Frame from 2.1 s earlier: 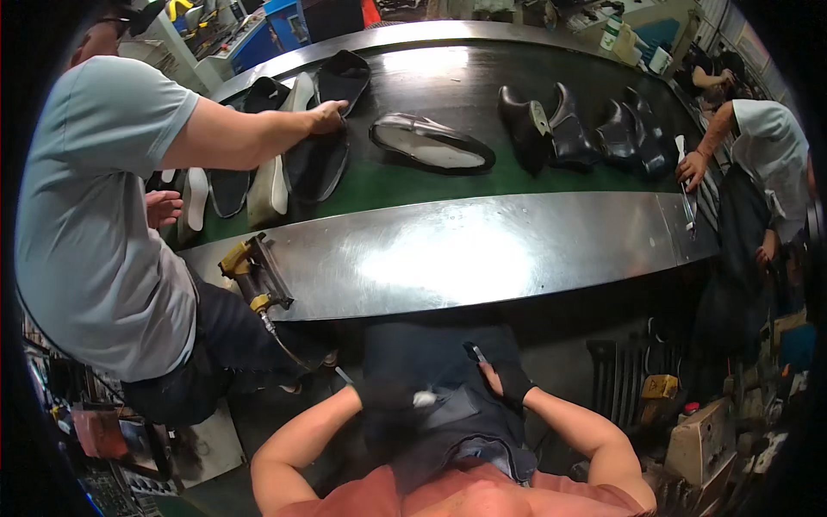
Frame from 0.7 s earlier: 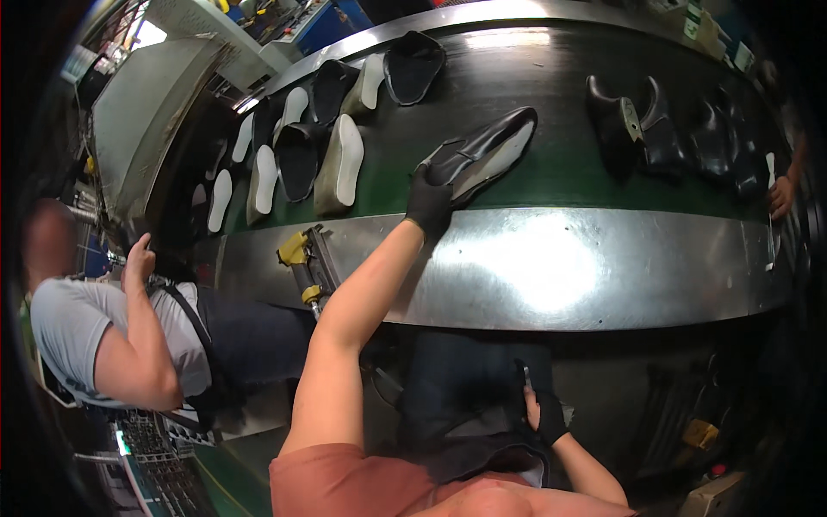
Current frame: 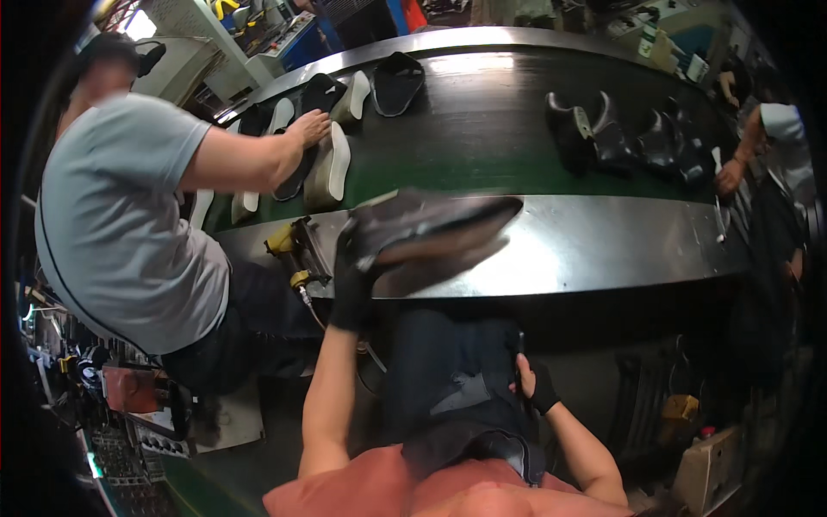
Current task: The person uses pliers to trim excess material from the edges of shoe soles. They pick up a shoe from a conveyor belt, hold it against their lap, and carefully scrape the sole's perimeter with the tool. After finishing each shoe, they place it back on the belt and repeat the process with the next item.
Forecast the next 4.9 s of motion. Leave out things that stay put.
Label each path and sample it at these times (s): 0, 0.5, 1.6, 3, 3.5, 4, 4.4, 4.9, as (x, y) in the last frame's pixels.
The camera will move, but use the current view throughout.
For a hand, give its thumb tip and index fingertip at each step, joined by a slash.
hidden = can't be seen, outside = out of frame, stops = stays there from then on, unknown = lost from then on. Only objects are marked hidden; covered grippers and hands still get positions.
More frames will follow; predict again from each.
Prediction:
metal pliers: (521, 346) (488, 342) (449, 402) (489, 360) (472, 377) (481, 377) (440, 366) (477, 376)
black ankle boot with white sole: (433, 230) (448, 408) (446, 445) (449, 400) (461, 387) (464, 382) (460, 386) (468, 388)
left hand: (375, 254)/(358, 220) (440, 429)/(431, 393) (447, 420)/(450, 414) (432, 372)/(440, 364) (458, 401)/(441, 379) (458, 382)/(454, 359) (461, 378)/(445, 352) (465, 407)/(459, 393)
right hand: (520, 357)/(513, 375) (478, 381)/(480, 372) (443, 445)/(439, 406) (469, 393)/(481, 367) (483, 387)/(503, 387) (492, 391)/(508, 394) (455, 388)/(467, 379) (489, 393)/(512, 404)

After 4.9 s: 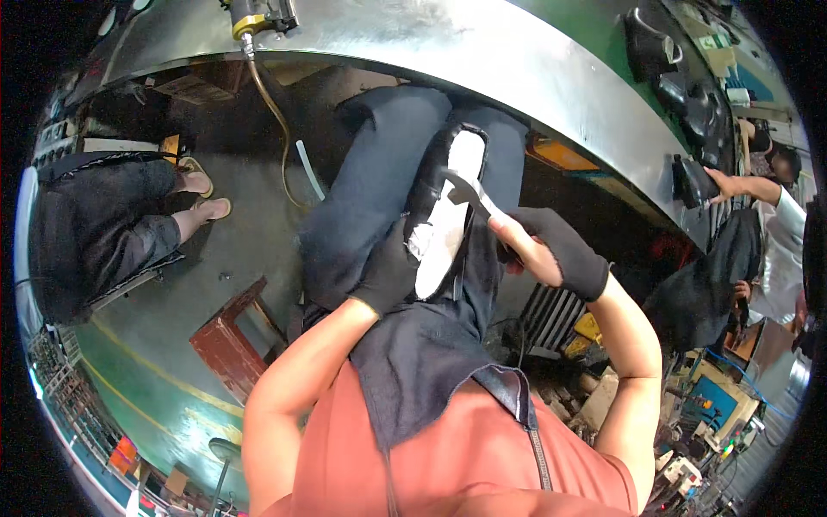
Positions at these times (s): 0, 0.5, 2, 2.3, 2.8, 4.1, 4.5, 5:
metal pliers: (478, 198) (499, 231) (431, 273) (488, 248) (520, 182) (477, 174) (468, 202) (487, 188)
black ankle boot with white sole: (446, 213) (435, 229) (466, 177) (468, 189) (470, 191) (638, 33) stops
left hand: (428, 238)/(420, 219) (399, 302)/(390, 237) (448, 183)/(436, 160) (467, 184)/(447, 144) (467, 225)/(461, 162) (375, 182)/(379, 184) (359, 255)/(358, 262) (383, 222)/(364, 236)
right hand: (494, 224)/(509, 250) (512, 256)/(513, 277) (457, 289)/(466, 279) (505, 281)/(517, 278) (530, 210)/(517, 231) (481, 191)/(479, 179) (466, 216)/(457, 212) (484, 197)/(469, 214)

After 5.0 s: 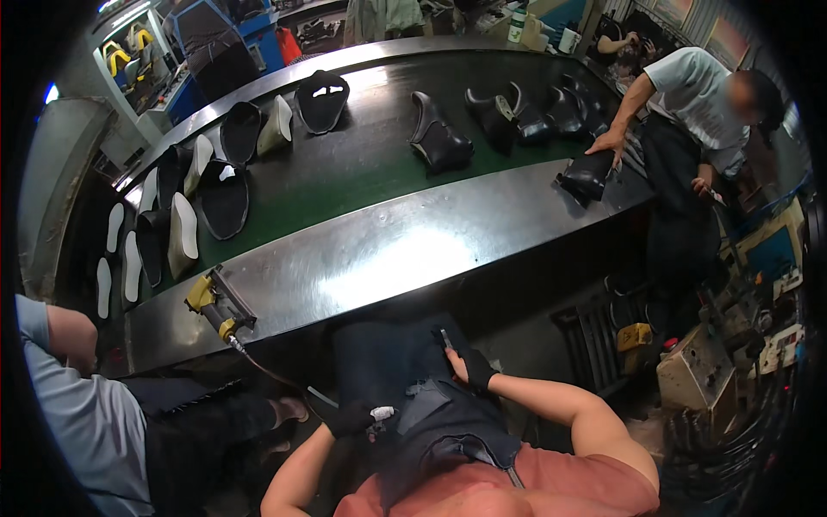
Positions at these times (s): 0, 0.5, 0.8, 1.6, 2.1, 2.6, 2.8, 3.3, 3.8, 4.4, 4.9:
metal pliers: (446, 340) (444, 339) (446, 340) (442, 342) (438, 339) (440, 331) (456, 338) (417, 351) (417, 395) (417, 401) (449, 420)
black ankle boot with white sole: hidden hidden (128, 250) (128, 250) (316, 181) (318, 185) (326, 262) (421, 409) (432, 444) (433, 449) (430, 440)
left hand: (391, 411)/(387, 424) (391, 413)/(388, 423) (391, 412)/(389, 421) (391, 412)/(389, 420) (308, 208)/(286, 191) (289, 217)/(282, 209) (275, 303)/(261, 287) (438, 454)/(408, 419) (410, 432)/(411, 417) (413, 421)/(412, 411) (429, 435)/(413, 417)
right hand: (446, 349)/(449, 364) (446, 345)/(451, 362) (447, 344)/(451, 363) (444, 347)/(447, 358) (442, 346)/(447, 368) (444, 337)/(447, 360) (461, 352)/(458, 370) (423, 402)/(424, 376) (423, 440)/(412, 403) (427, 437)/(414, 411) (442, 475)/(435, 418)

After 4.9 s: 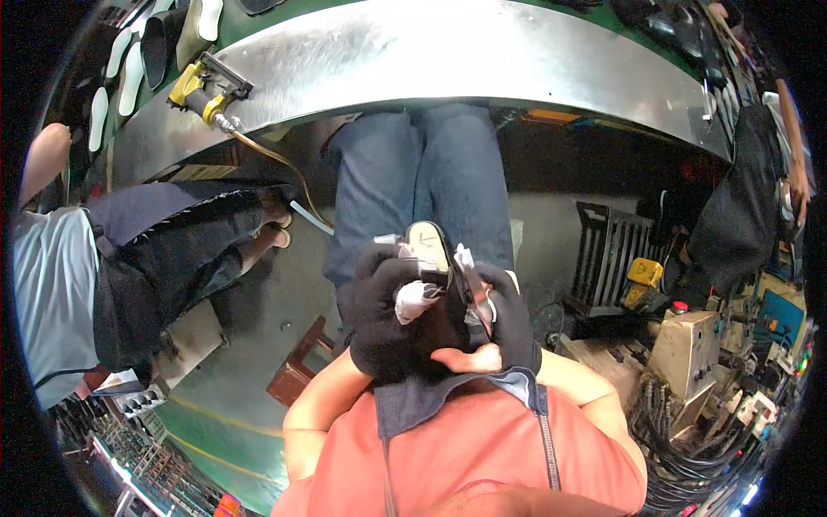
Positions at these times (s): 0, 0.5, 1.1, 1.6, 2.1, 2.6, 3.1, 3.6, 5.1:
metal pliers: (472, 282) (465, 253) (466, 197) (453, 191) (407, 198) (476, 213) (440, 217) (472, 211) (418, 299)
black ankle boot with white sole: (430, 297) (431, 281) (425, 209) (436, 201) (426, 204) (448, 199) (448, 194) (437, 207) (426, 172)
left hand: (440, 297)/(425, 264) (423, 261)/(427, 234) (406, 227)/(389, 196) (417, 199)/(415, 186) (419, 200)/(388, 171) (433, 247)/(424, 230) (456, 272)/(420, 232) (430, 292)/(389, 249) (399, 190)/(402, 172)
right hand: (439, 357)/(455, 274) (451, 330)/(462, 257) (481, 214)/(487, 221) (468, 201)/(491, 192) (450, 215)/(480, 201) (486, 229)/(495, 240) (463, 238)/(483, 236) (489, 237)/(493, 243) (447, 283)/(458, 264)

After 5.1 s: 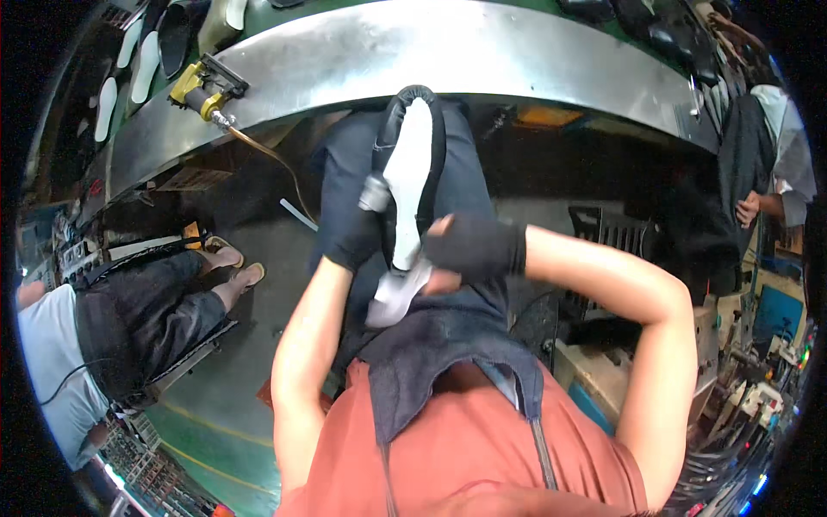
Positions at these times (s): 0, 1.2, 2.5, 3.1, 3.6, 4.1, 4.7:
metal pliers: (401, 291) (455, 187) (460, 172) (488, 184) (490, 186) (489, 188) (484, 194)
black ankle boot with white sole: (411, 174) (435, 190) outside stops
left hand: (382, 189)/(385, 171) (433, 247)/(404, 183) (410, 136)/(417, 139) (337, 229)/(334, 230) (303, 223)/(299, 222) (343, 247)/(348, 230) (316, 261)/(311, 257)
right hand: (428, 273)/(440, 257) (473, 209)/(485, 214) (467, 183)/(465, 209) (492, 194)/(488, 219) (496, 197)/(493, 220) (495, 200)/(492, 222) (487, 203)/(489, 227)

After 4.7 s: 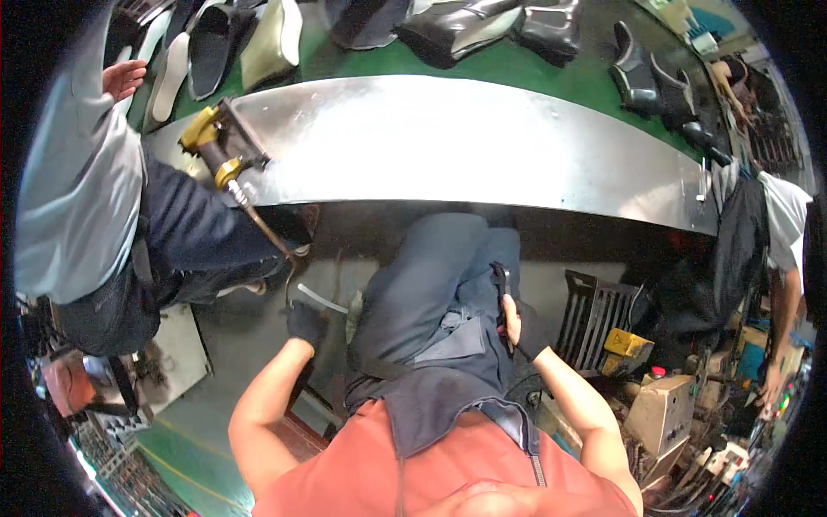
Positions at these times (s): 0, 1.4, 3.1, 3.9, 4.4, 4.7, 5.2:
metal pliers: (503, 284) (481, 278) (416, 349) (500, 348) (484, 305) (465, 298) (483, 292)
black ankle boot with white sole: (459, 28) (484, 35) (433, 397) (445, 315) (441, 310) (447, 300) (429, 297)
left hand: (324, 318)/(319, 312) (467, 57)/(442, 31) (411, 383)/(411, 370) (412, 276)/(440, 269) (425, 340)/(417, 306) (451, 339)/(424, 301) (423, 277)/(397, 253)
right hand: (505, 297)/(501, 315) (489, 292)/(480, 297) (429, 402)/(426, 355) (461, 393)/(482, 346) (498, 327)/(508, 326) (483, 316)/(500, 309) (509, 318)/(536, 304)

